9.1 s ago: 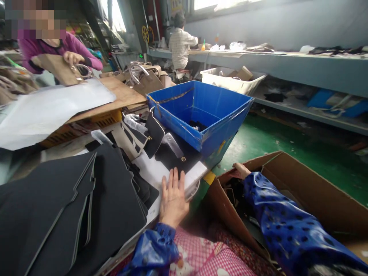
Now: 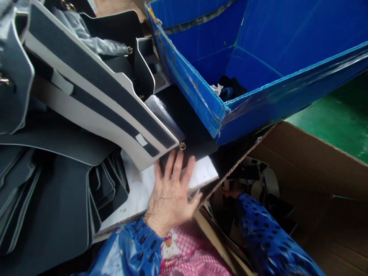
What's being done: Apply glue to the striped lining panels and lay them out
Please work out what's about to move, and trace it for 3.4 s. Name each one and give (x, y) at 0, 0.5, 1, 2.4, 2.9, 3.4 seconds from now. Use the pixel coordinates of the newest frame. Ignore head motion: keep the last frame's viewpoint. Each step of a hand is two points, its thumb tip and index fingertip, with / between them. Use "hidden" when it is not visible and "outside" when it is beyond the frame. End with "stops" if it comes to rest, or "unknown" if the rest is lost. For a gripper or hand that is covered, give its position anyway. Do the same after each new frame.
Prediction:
beige lining panels with black stripes: (253, 188) (253, 188) (242, 195) hidden outside (51, 169)
left hand: (201, 191)/(193, 157) (200, 191)/(193, 157) (200, 193)/(192, 158) (200, 209)/(184, 165) (199, 198)/(189, 163) (197, 192)/(191, 159)

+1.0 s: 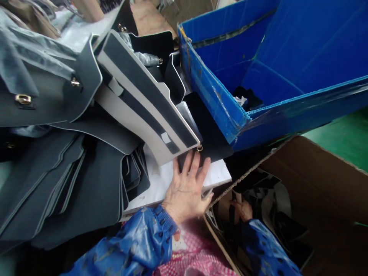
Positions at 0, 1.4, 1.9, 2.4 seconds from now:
beige lining panels with black stripes: (253, 201) outside (49, 100) (96, 152)
left hand: (212, 192)/(209, 158) (214, 204)/(202, 163) (213, 196)/(206, 162) (210, 191)/(207, 159)

